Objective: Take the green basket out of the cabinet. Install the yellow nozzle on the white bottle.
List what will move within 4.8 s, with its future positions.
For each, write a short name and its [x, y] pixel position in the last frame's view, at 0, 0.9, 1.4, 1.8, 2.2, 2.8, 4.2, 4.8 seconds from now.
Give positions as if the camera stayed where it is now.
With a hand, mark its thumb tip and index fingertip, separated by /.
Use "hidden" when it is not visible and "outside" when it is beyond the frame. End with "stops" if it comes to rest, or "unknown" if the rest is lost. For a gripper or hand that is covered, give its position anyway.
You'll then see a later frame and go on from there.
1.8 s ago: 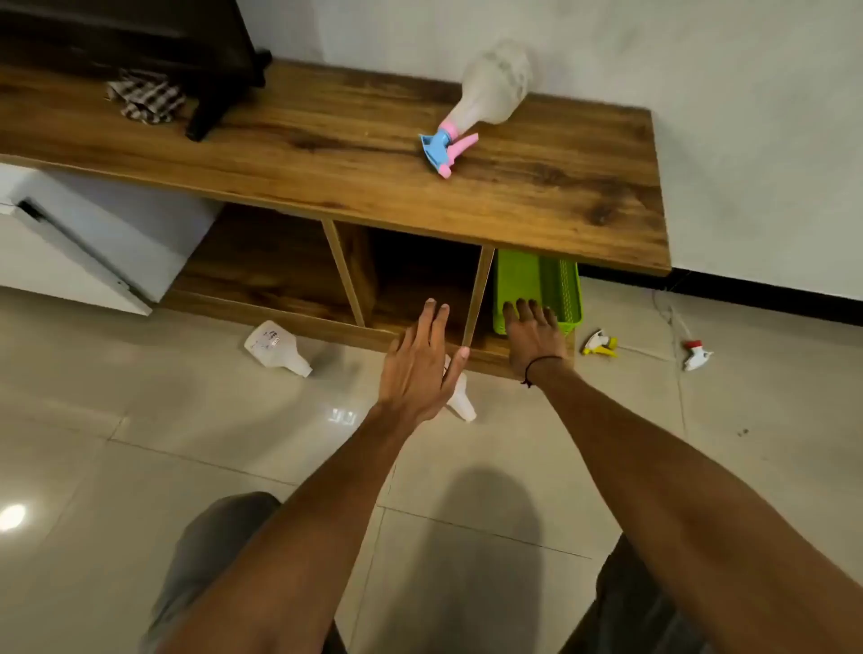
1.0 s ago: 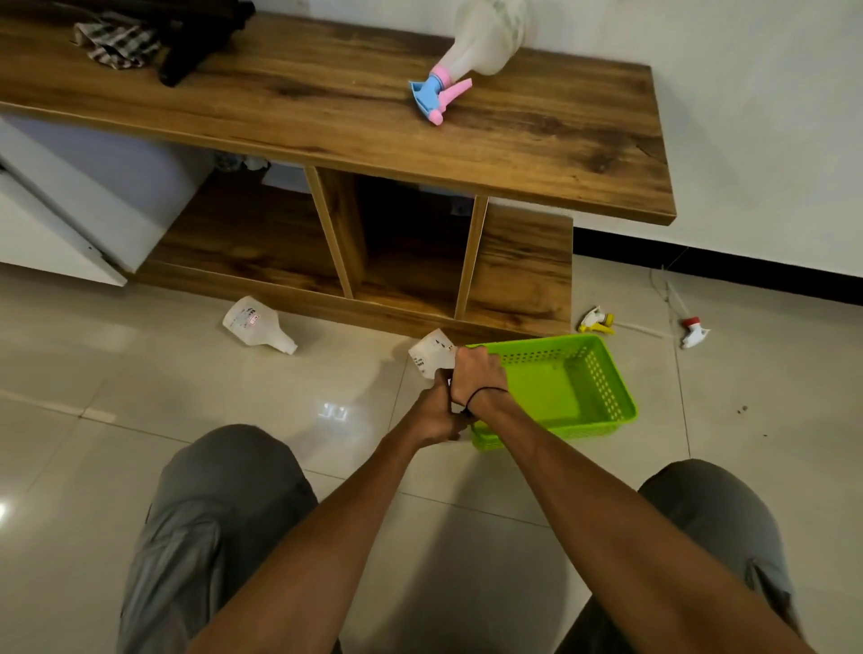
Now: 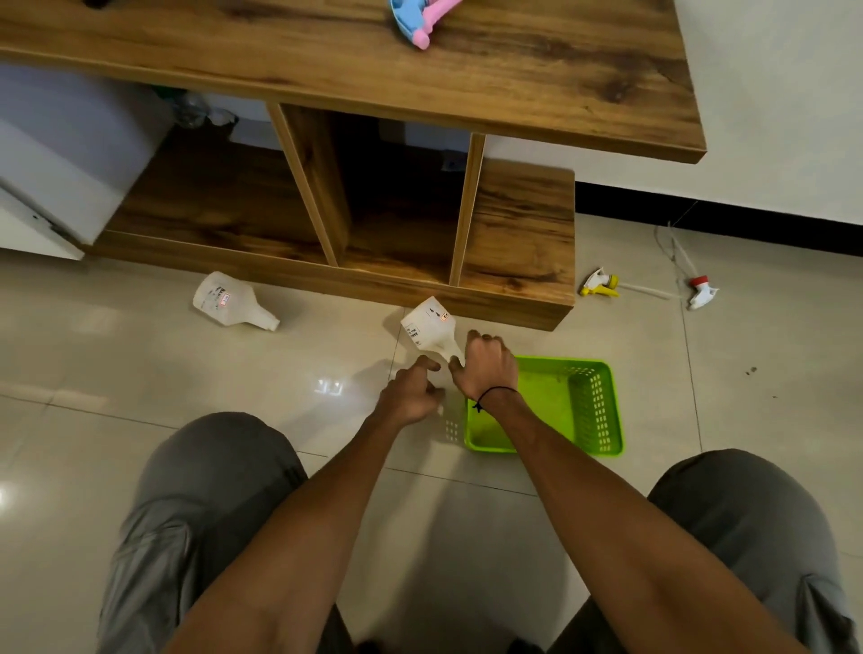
white plastic bottle: [431, 329] [412, 329] [487, 313] [563, 276] [590, 256] [607, 248] [550, 315] [544, 308]
yellow and white spray nozzle: [600, 285] [600, 285] [600, 285] [600, 285] [600, 285] [593, 274] [604, 248] [593, 271]
left hand: [446, 391]/[438, 368] [420, 361]/[411, 303] [491, 362]/[471, 310] [556, 331]/[524, 286] [573, 303]/[548, 260] [584, 299]/[563, 258] [534, 362]/[525, 313] [532, 348]/[528, 305]
right hand: [453, 359]/[472, 350] [420, 331]/[432, 312] [474, 312]/[506, 319] [549, 287]/[554, 278] [617, 259]/[593, 250] [598, 289]/[596, 257] [584, 259]/[601, 236] [566, 285]/[569, 264]

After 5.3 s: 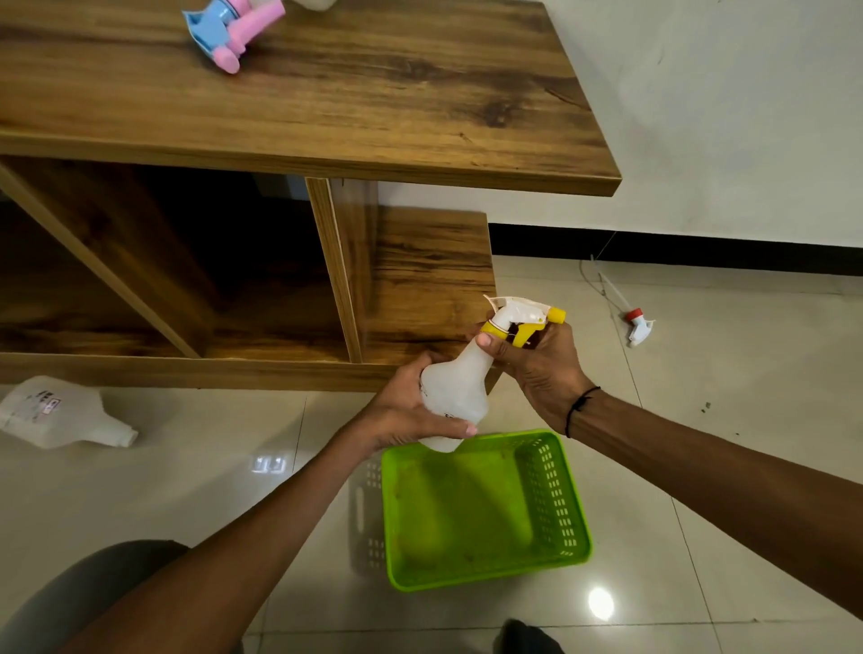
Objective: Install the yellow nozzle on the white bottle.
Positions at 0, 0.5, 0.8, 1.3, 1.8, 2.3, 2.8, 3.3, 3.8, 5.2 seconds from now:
white plastic bottle: [456, 392] [459, 375] [463, 352] [469, 351] [457, 351] [460, 355] [457, 390] [447, 417] [435, 430] [420, 485]
yellow and white spray nozzle: [520, 321] [535, 322] [559, 307] [573, 300] [562, 298] [569, 306] [547, 327] [518, 350] [486, 369] [439, 472]
left hand: [473, 434]/[455, 373] [477, 417]/[440, 343] [432, 337]/[416, 321] [453, 382]/[443, 341] [425, 343]/[451, 356] [430, 331]/[457, 352] [459, 414]/[456, 363] [450, 458]/[455, 385] [445, 479]/[437, 391] [412, 515]/[409, 437]
right hand: [479, 335]/[488, 319] [485, 331]/[500, 325] [508, 310]/[532, 322] [526, 305]/[535, 302] [526, 310]/[508, 299] [524, 312]/[525, 307] [503, 344]/[503, 333] [477, 375]/[478, 358] [447, 399]/[447, 371] [420, 502]/[421, 468]

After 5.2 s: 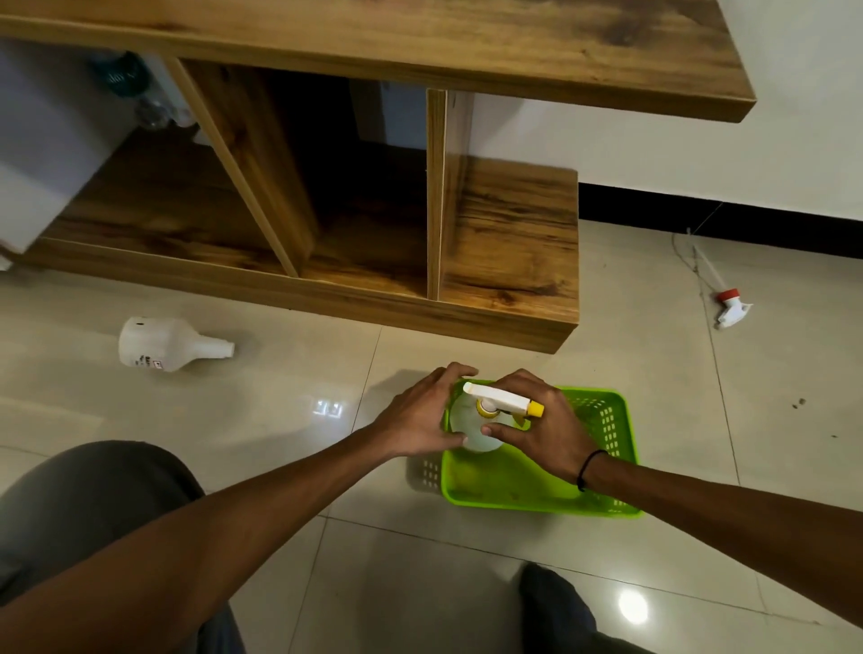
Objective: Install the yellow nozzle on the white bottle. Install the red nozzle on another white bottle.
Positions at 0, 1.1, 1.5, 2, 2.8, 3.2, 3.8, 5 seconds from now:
white plastic bottle: [169, 345] [169, 345] [169, 345] [169, 345] [169, 345] [169, 345] [169, 345] [163, 316]
red and white spray nozzle: [732, 309] [732, 309] [732, 309] [732, 309] [675, 303] [607, 272] [426, 267] [346, 322]
left hand: [470, 442]/[476, 372] [577, 316]/[589, 313] [653, 296]/[661, 294] [648, 300]/[658, 298] [593, 312]/[603, 308] [527, 306]/[534, 300] [378, 311]/[387, 302] [217, 340]/[246, 315]
right hand: [481, 428]/[485, 398] [606, 360]/[604, 344] [671, 315]/[686, 303] [687, 321]/[713, 287] [660, 292]/[661, 300] [583, 256]/[619, 285] [393, 261]/[439, 277] [313, 325]/[356, 319]

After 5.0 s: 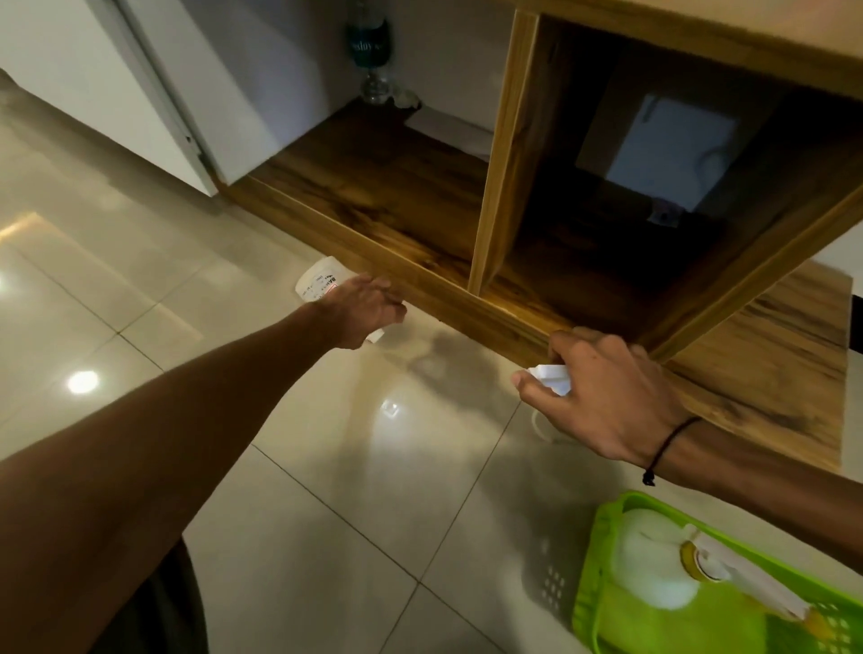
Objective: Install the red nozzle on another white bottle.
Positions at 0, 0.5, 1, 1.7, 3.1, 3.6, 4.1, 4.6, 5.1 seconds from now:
white plastic bottle: [332, 289] [375, 333] [459, 373] [499, 379] [519, 347] [525, 392] [526, 418] [536, 374] [521, 373]
red and white spray nozzle: [550, 379] [572, 352] [666, 285] [648, 308] [624, 297] [604, 308] [594, 344] [623, 335] [622, 343]
left hand: [365, 329]/[400, 312] [388, 349]/[397, 326] [496, 369]/[499, 340] [537, 359]/[542, 323] [561, 382]/[555, 327] [579, 363]/[571, 332] [608, 415]/[587, 311] [572, 421]/[564, 337] [540, 419]/[535, 344]
right hand: [518, 371]/[556, 377] [540, 338]/[566, 361] [649, 242]/[649, 292] [616, 271]/[631, 317] [567, 326]/[589, 315] [553, 335]/[580, 336] [553, 366]/[570, 356] [576, 353]/[597, 357] [567, 364]/[580, 342]

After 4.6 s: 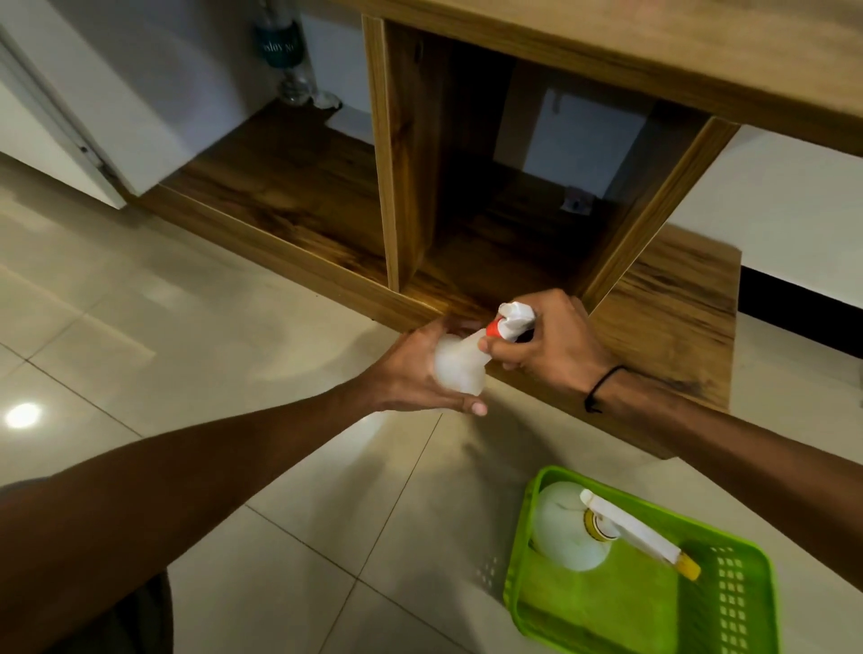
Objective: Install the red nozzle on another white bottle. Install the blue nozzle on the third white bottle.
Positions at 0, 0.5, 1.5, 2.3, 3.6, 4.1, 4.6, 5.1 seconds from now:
white plastic bottle: [460, 364] [448, 365] [443, 316] [494, 347] [719, 560] [655, 569] [663, 557] [663, 557]
red and white spray nozzle: [511, 321] [506, 328] [568, 289] [653, 355] outside [712, 559] [735, 562] [735, 562]
left hand: [487, 406]/[479, 327] [459, 407]/[455, 336] [423, 343]/[442, 294] [467, 394]/[504, 325] [703, 545]/[757, 520] [634, 504]/[666, 491] [664, 458]/[674, 451] [784, 461]/[799, 458]
right hand: [481, 341]/[501, 343] [466, 353]/[484, 331] [511, 294]/[521, 308] [580, 349]/[592, 359] [775, 527]/[846, 559] [652, 553]/[717, 561] [702, 622]/[717, 526] outside

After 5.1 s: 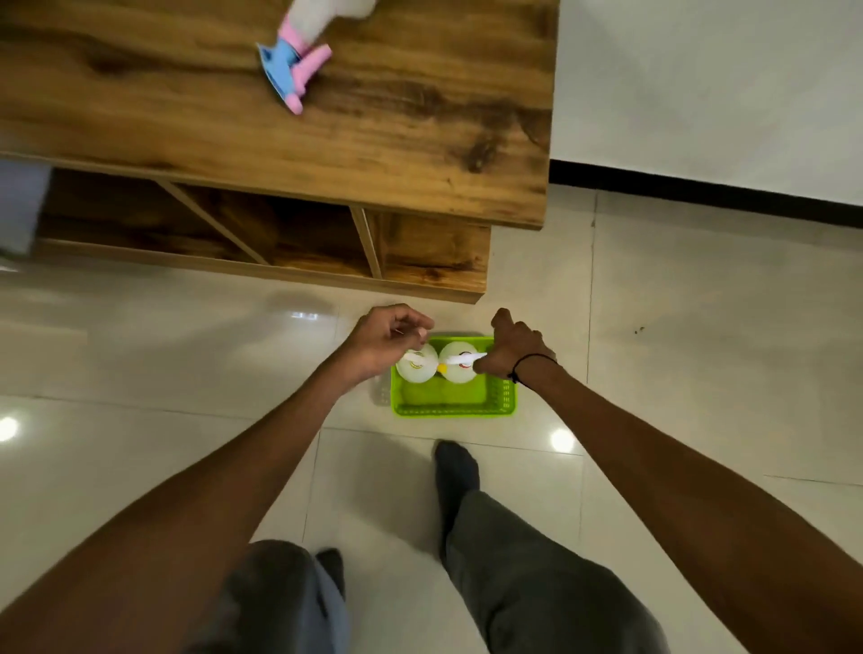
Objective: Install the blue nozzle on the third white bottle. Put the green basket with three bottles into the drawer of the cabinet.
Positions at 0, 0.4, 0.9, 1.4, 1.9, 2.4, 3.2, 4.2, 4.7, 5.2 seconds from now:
spray bottle with blue and pink nozzle: [310, 27] [310, 27] [310, 27] [344, 15] [399, 92] [490, 291] [524, 370] [490, 386] stops
left hand: [420, 336]/[429, 331] [391, 242]/[403, 244] [330, 68]/[310, 45] [309, 100]/[271, 42] [395, 164]/[343, 142] [496, 394]/[458, 345] [534, 403]/[524, 404] [517, 397]/[497, 402] [433, 394]/[437, 396] [409, 375]/[407, 377]
right hand: [469, 373]/[497, 332] [458, 277]/[483, 287] [372, 109]/[394, 120] [316, 80]/[340, 59] [376, 137]/[391, 139] [499, 339]/[506, 315] [539, 385]/[541, 375] [502, 381]/[513, 382] [527, 343]/[534, 369] [526, 351]/[504, 366]

